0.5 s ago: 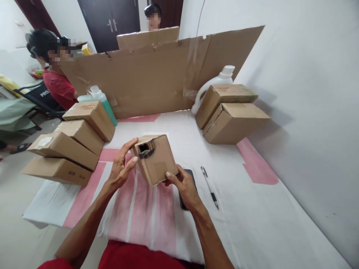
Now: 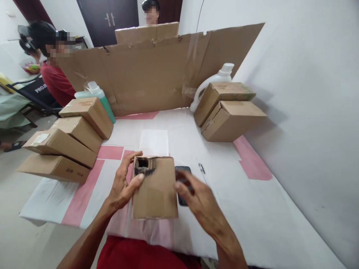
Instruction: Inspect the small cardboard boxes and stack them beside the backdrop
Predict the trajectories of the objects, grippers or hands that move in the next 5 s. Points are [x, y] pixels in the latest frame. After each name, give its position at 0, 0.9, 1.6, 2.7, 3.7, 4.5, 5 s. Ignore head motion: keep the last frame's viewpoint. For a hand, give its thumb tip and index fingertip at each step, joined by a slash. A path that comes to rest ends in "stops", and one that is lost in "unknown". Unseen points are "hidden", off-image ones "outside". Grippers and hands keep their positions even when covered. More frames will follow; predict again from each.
plain cardboard box with black-marked hole: [155, 187] [152, 197] [158, 184] [159, 194] [152, 192] hidden hidden
black and clear pen: [203, 173] [203, 173] [209, 178] [224, 172] [195, 183] stops
black smartphone: [183, 184] [183, 184] [183, 184] [183, 184] [183, 181] [147, 197] [136, 205]
left hand: [142, 173]/[141, 153] [143, 166]/[143, 156] [151, 179]/[142, 150] [154, 190]/[145, 156] [146, 188]/[135, 156] unknown
right hand: [171, 181]/[172, 175] [146, 164]/[148, 159] [209, 188]/[214, 194] [184, 161]/[184, 159] [176, 189]/[186, 187] [173, 179]/[139, 182] [159, 188]/[131, 194]

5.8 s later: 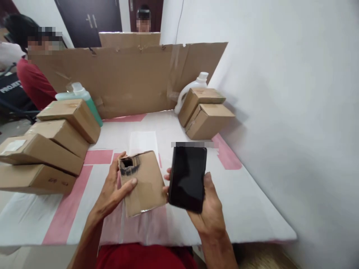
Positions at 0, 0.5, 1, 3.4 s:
plain cardboard box with black-marked hole: [142, 183] [143, 169] [144, 169] [41, 207]
taped cardboard box with torn corner: [209, 121] [209, 121] [209, 121] [217, 117]
black smartphone: [187, 178] [178, 182] [177, 180] [179, 182]
left hand: [135, 177]/[124, 153] [135, 161]/[129, 146] [118, 155]/[130, 150] [211, 123]/[197, 117]
right hand: [205, 169]/[177, 165] [182, 175]/[180, 181] [165, 190]/[171, 173] unknown

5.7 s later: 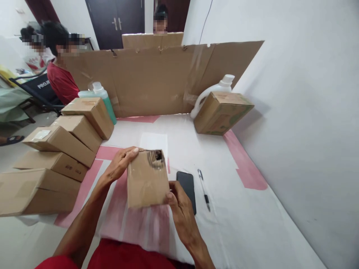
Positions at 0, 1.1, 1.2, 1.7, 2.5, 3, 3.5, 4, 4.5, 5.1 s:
taped cardboard box with torn corner: [148, 179] [153, 208] [153, 207] [151, 204] [149, 204] [147, 205] [148, 205] [149, 205] [147, 205] [135, 215]
black and clear pen: [204, 189] [204, 189] [204, 189] [204, 188] [228, 190] [180, 196] [245, 205] [205, 188] [204, 194] [204, 194]
black smartphone: [187, 191] [187, 191] [187, 191] [187, 191] [187, 191] [187, 191] [187, 191] [187, 191] [181, 189] [171, 225]
left hand: [139, 151]/[146, 159] [158, 181]/[159, 175] [158, 179]/[158, 174] [150, 172]/[156, 172] [141, 168]/[151, 161] [140, 170]/[150, 164] stops
right hand: [166, 188]/[163, 187] [168, 184]/[162, 171] [172, 185]/[166, 172] [213, 199]/[213, 203] [196, 180]/[195, 178] [162, 185]/[161, 184] [205, 186]/[206, 188] [202, 195]/[206, 197] [177, 191]/[180, 190] [201, 211]/[151, 214]

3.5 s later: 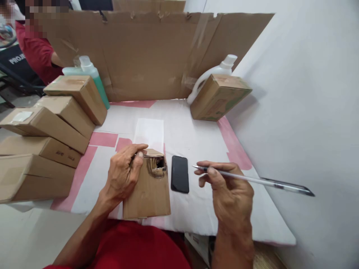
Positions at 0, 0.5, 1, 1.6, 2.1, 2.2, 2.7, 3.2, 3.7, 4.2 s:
taped cardboard box with torn corner: [148, 187] [145, 187] [144, 187] [132, 196] [131, 195] [130, 195] [142, 182] [140, 164] [146, 158] [149, 162]
black and clear pen: [254, 180] [198, 170] stops
black smartphone: [180, 174] [180, 174] [176, 171] [174, 204] [167, 205] [165, 205] [190, 181] [182, 174] stops
left hand: [140, 153]/[147, 148] [141, 151]/[147, 146] [139, 153]/[145, 147] [141, 154]/[147, 148] [139, 155]/[146, 150] [139, 155]/[146, 150] [136, 149]/[141, 144] [137, 132]/[142, 134] [122, 121]/[132, 121] [117, 170]/[122, 159]
right hand: [203, 167]/[203, 169] [196, 176]/[199, 177] [173, 174]/[176, 173] [203, 189]/[152, 195] [183, 188]/[146, 196] [182, 188]/[144, 195] [210, 173]/[175, 171] [186, 168]/[185, 173] [157, 183]/[164, 162] [168, 168]/[172, 153]

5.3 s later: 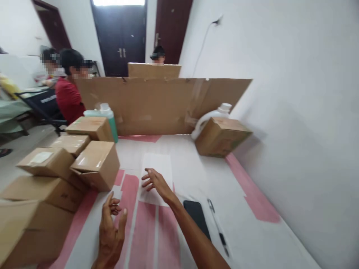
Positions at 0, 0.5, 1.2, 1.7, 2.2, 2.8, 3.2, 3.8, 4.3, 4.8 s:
cardboard box with green print: [222, 137] [222, 137] [181, 163] [160, 182] [158, 187] [179, 193] [167, 202] [173, 224] [157, 238] [142, 230]
left hand: [122, 206]/[111, 192] [214, 156]/[206, 145] [183, 199]/[174, 173] [145, 210]/[137, 191] unknown

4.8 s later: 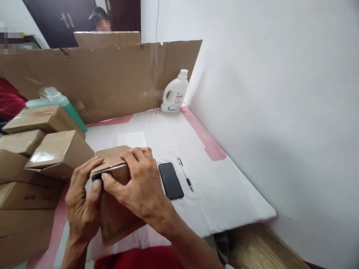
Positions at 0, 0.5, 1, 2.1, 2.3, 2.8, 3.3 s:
cardboard box with green print: [118, 198] [122, 192] [131, 185] [128, 190] stops
black and clear pen: [185, 174] [185, 174] [185, 169] [110, 151] [173, 157] [174, 175] [174, 175]
left hand: [98, 179]/[103, 163] [106, 183]/[92, 158] [115, 178]/[101, 158] [121, 186]/[104, 162] [119, 186]/[102, 162] unknown
right hand: [101, 176]/[117, 160] [154, 153]/[159, 143] [186, 175]/[191, 183] [151, 145]/[153, 151] [179, 163]/[181, 168] [174, 181]/[180, 180] [163, 184]/[165, 184]

